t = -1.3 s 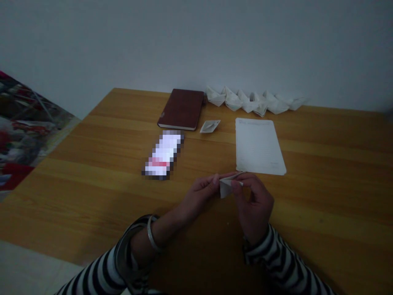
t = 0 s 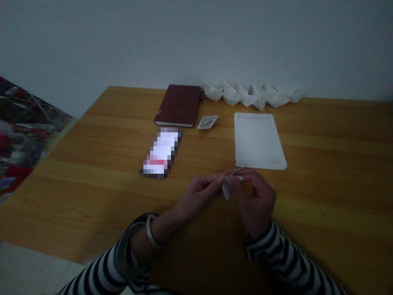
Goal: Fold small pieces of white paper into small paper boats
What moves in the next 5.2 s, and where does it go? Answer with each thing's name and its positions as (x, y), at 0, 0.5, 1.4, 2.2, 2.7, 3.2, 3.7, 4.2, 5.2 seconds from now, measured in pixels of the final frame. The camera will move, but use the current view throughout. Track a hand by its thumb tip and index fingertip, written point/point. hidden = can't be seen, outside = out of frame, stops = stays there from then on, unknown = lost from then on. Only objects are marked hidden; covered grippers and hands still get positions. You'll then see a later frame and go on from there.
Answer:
folded white paper: (229, 185) (229, 184) (226, 183) (225, 180) (227, 183) (226, 180) (225, 182) (222, 178) (223, 178)
left hand: (225, 178)/(237, 174) (223, 176)/(236, 170) (220, 174)/(230, 172) (220, 174)/(229, 170) (222, 176)/(231, 173) (208, 166)/(216, 159) (217, 170)/(216, 181) (227, 175)/(229, 183) (233, 183)/(228, 191)
right hand: (233, 178)/(233, 183) (235, 176)/(238, 183) (233, 174)/(232, 176) (231, 176)/(233, 179) (232, 175)/(241, 171) (233, 174)/(232, 178) stops

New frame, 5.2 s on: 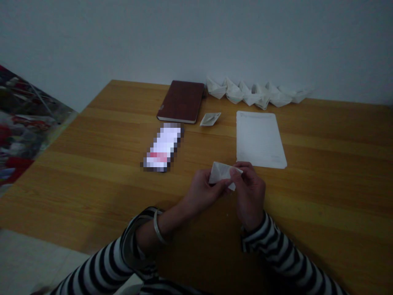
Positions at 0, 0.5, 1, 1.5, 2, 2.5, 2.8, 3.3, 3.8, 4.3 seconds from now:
folded white paper: (224, 175) (224, 179) (224, 174) (226, 173) (221, 159) (219, 179) (213, 168) (220, 168) (216, 168) (215, 167)
left hand: (234, 180)/(228, 187) (224, 170)/(220, 179) (218, 163)/(221, 182) (214, 162)/(221, 156) (223, 170)/(228, 164) (221, 171)/(225, 171) (213, 162)/(217, 166) (224, 174)/(225, 158) (219, 169)/(222, 167) (215, 170)/(218, 165)
right hand: (234, 169)/(231, 174) (229, 171)/(228, 177) (232, 170)/(231, 174) (234, 175)/(227, 176) (228, 174)/(228, 160) (229, 178)/(224, 171) (223, 183)/(220, 172) (234, 172)/(235, 176) (228, 176)/(229, 175) (230, 175)/(228, 177)

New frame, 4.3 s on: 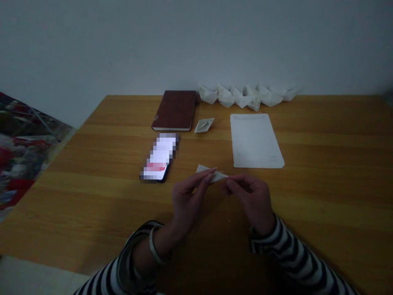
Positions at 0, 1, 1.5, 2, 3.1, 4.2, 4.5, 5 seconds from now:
folded white paper: (212, 174) (210, 178) (208, 177) (215, 177) (215, 178) (221, 191) (221, 179) (223, 179)
left hand: (212, 177)/(214, 171) (212, 173)/(206, 158) (212, 173)/(212, 169) (216, 177)/(211, 156) (216, 182)/(217, 164) (223, 186)/(221, 172) (224, 187)/(226, 182) (219, 189)/(225, 186)
right hand: (227, 180)/(226, 182) (224, 183)/(223, 187) (223, 183)/(220, 187) (227, 179)/(222, 181) (220, 184)/(219, 194) (224, 184)/(226, 170) (226, 181)/(223, 174) (229, 179)/(230, 176)

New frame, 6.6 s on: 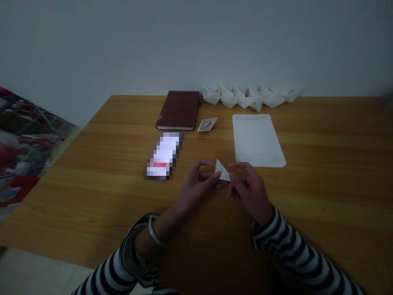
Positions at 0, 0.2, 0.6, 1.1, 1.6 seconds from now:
left hand: (222, 174)/(213, 169) (220, 171)/(214, 163) (224, 174)/(217, 163) (220, 174)/(225, 166) (215, 173)/(216, 175)
right hand: (230, 173)/(231, 169) (231, 172)/(231, 168) (226, 177)/(226, 172) (228, 175)/(225, 168) (225, 178)/(222, 189)

